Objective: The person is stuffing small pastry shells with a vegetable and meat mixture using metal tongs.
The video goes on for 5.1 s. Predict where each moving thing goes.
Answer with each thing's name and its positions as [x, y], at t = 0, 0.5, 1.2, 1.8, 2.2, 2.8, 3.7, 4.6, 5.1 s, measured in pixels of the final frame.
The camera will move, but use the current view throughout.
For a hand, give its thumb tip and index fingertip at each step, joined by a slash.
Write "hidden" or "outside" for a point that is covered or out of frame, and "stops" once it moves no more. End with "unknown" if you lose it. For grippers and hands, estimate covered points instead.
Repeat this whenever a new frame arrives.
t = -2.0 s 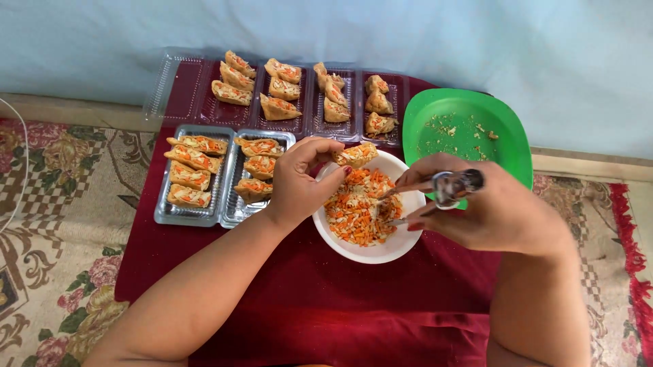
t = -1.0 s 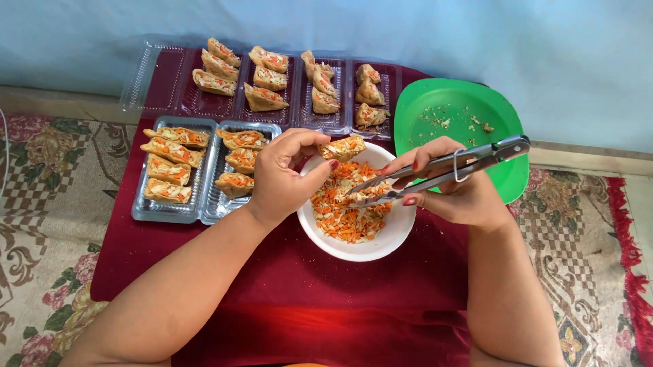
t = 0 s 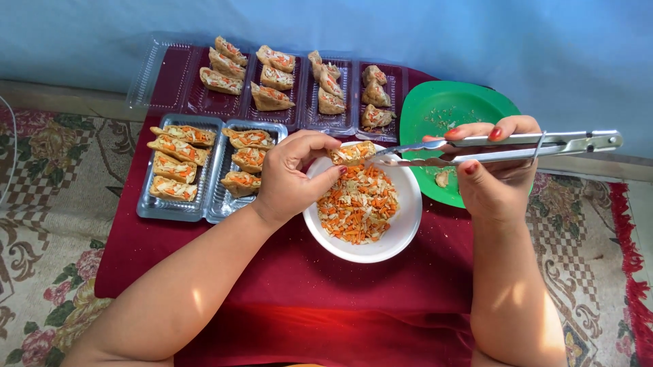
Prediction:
metal tongs: [495, 149] [464, 167] [447, 171] [494, 159] [500, 157] [491, 157] [502, 157] [497, 159] [506, 162]
right hand: [467, 164]/[496, 139] [427, 190]/[453, 160] [406, 193]/[423, 171] [458, 172]/[494, 151] [462, 167]/[499, 147] [451, 169]/[487, 148] [463, 169]/[498, 149] [456, 172]/[490, 152] [463, 187]/[497, 149]

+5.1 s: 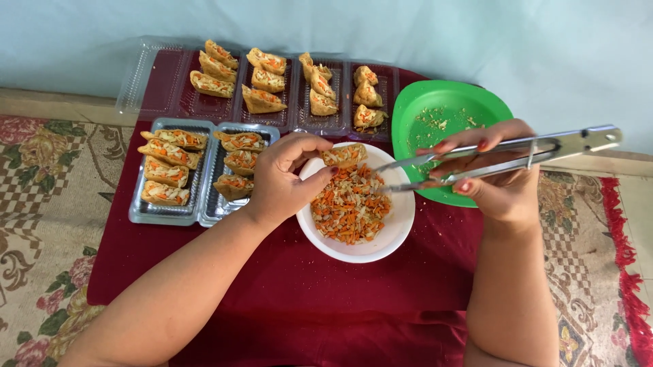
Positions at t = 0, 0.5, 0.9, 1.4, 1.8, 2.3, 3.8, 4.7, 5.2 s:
metal tongs: [495, 160] [444, 172] [450, 172] [477, 170] [478, 171] [443, 179] [476, 173] [446, 183] [460, 181]
right hand: [454, 185]/[486, 147] [403, 193]/[419, 169] [406, 191]/[425, 173] [433, 177]/[474, 162] [434, 179]/[473, 160] [400, 197]/[420, 173] [432, 181]/[470, 165] [400, 202]/[419, 177] [412, 198]/[434, 182]

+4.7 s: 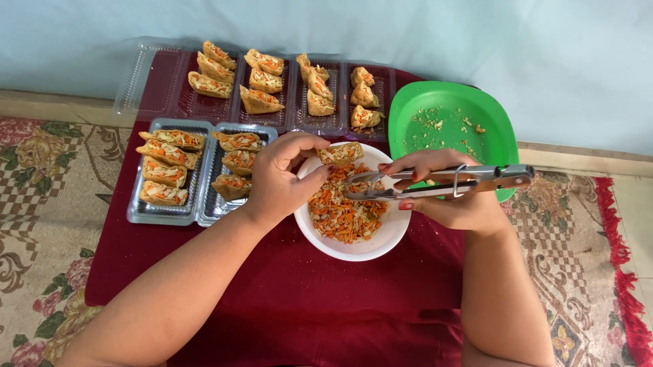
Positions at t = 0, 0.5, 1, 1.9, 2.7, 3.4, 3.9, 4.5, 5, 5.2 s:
metal tongs: [441, 181] [455, 179] [424, 185] [471, 175] [474, 171] [529, 131] [440, 159] [442, 154] stops
stuffed pastry shell: [340, 154] [340, 154] [341, 154] [338, 158] [341, 158] [335, 150] [333, 165] [353, 192] [360, 202] [360, 201]
left hand: [327, 164]/[324, 144] [325, 164]/[324, 144] [326, 165]/[324, 144] [328, 166]/[324, 147] [328, 169]/[327, 150] [320, 166]/[322, 144] [321, 184]/[319, 155] [340, 207]/[339, 170] [344, 211]/[346, 167] [345, 211]/[347, 169]
right hand: [396, 200]/[415, 175] [408, 196]/[430, 180] [382, 200]/[399, 184] [421, 182]/[458, 166] [434, 181]/[464, 160] [517, 128]/[540, 125] [448, 185]/[430, 175] [355, 240]/[360, 168] [353, 224]/[348, 186] [353, 223]/[348, 191]

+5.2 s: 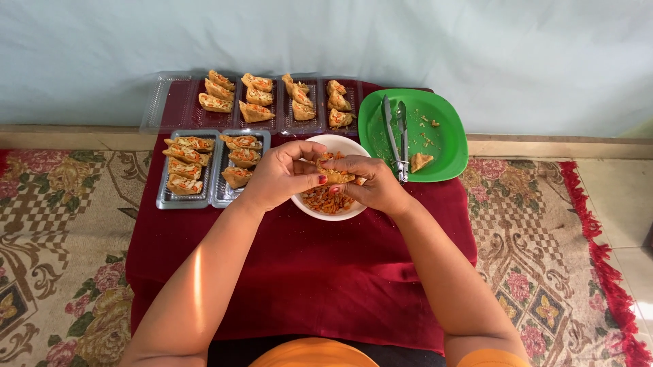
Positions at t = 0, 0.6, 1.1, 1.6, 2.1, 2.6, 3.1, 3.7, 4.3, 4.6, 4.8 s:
stuffed pastry shell: [334, 171] [333, 167] [329, 165] [327, 164] [320, 168] [255, 164] [230, 179] [236, 183] stops
left hand: [324, 181]/[323, 150] [323, 178]/[320, 151] [318, 175]/[316, 149] [317, 177]/[315, 154] [314, 180]/[312, 157] [253, 176]/[247, 156] [216, 193]/[219, 168] [226, 192]/[232, 169] [225, 196]/[231, 172] [235, 184]/[239, 170] [298, 157]/[294, 173]
right hand: [329, 187]/[323, 163] [329, 179]/[325, 165] [328, 181]/[324, 152] [335, 187]/[332, 150] [360, 165]/[356, 158] [364, 168]/[371, 166] [357, 167]/[369, 173] [357, 169]/[367, 175] [356, 170]/[366, 175] [358, 168]/[367, 174] [380, 156]/[381, 159]

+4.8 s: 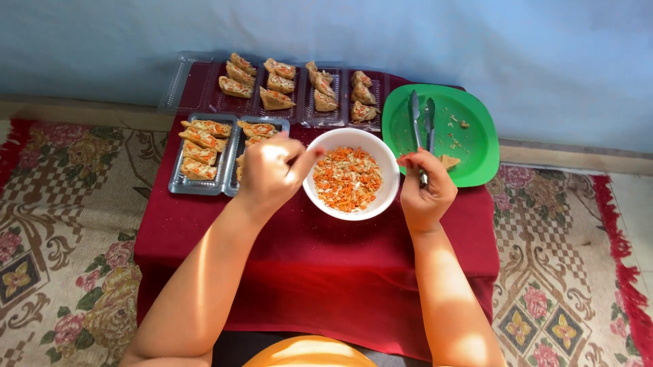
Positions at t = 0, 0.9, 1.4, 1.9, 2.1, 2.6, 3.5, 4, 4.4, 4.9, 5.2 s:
metal tongs: [422, 133] [422, 133] [422, 133] [422, 133] [422, 133] [422, 133] [387, 140] [403, 154] [412, 138] [414, 139] [396, 149]
small triangular pastry shell: [449, 162] [449, 162] [445, 162] [390, 134] [354, 134] [339, 118] [333, 109] [340, 112] stops
left hand: [318, 152]/[312, 169] [311, 94]/[339, 80] [341, 104]/[341, 85] [357, 148]/[370, 118] [353, 141]/[363, 127] [340, 138]/[346, 118] [321, 109]/[340, 100] [340, 134]/[343, 110] [345, 137]/[343, 116] [345, 134]/[342, 114] [350, 134]/[345, 115]
right hand: [406, 157]/[406, 160] [318, 167]/[316, 104] [454, 167]/[437, 150] [391, 142]/[390, 129] [359, 139]/[352, 125] [442, 147]/[409, 141] [360, 171]/[364, 144] [377, 188]/[377, 162] [374, 164]/[389, 135] [380, 165]/[390, 138] [372, 174]/[378, 148]

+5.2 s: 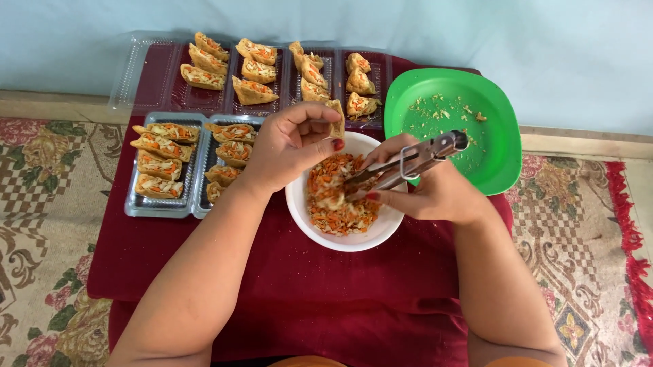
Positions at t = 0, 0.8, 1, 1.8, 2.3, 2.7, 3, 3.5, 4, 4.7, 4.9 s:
metal tongs: [406, 166] [444, 165] [435, 172] [487, 146] [482, 143] [483, 145] [483, 144] [481, 145] [482, 151] [494, 151] [457, 155]
small triangular pastry shell: [336, 120] [338, 128] [337, 128] [342, 143] [343, 144] [343, 144] [341, 143] [345, 148] [345, 149] [339, 143] [338, 136]
left hand: [345, 145]/[339, 119] [347, 153]/[339, 131] [346, 152]/[338, 130] [341, 167]/[348, 111] [342, 167]/[349, 110] [342, 169]/[348, 111] [343, 163]/[344, 111] [340, 173]/[352, 115] [338, 174]/[353, 116] [341, 166]/[344, 107] [341, 160]/[340, 110]
right hand: [375, 194]/[383, 163] [401, 199]/[413, 163] [392, 206]/[401, 172] [434, 161]/[475, 133] [434, 156]/[476, 132] [438, 157]/[478, 131] [443, 155]/[485, 132] [435, 159]/[475, 132] [430, 166]/[465, 141] [431, 169]/[479, 138] [409, 181]/[433, 149]

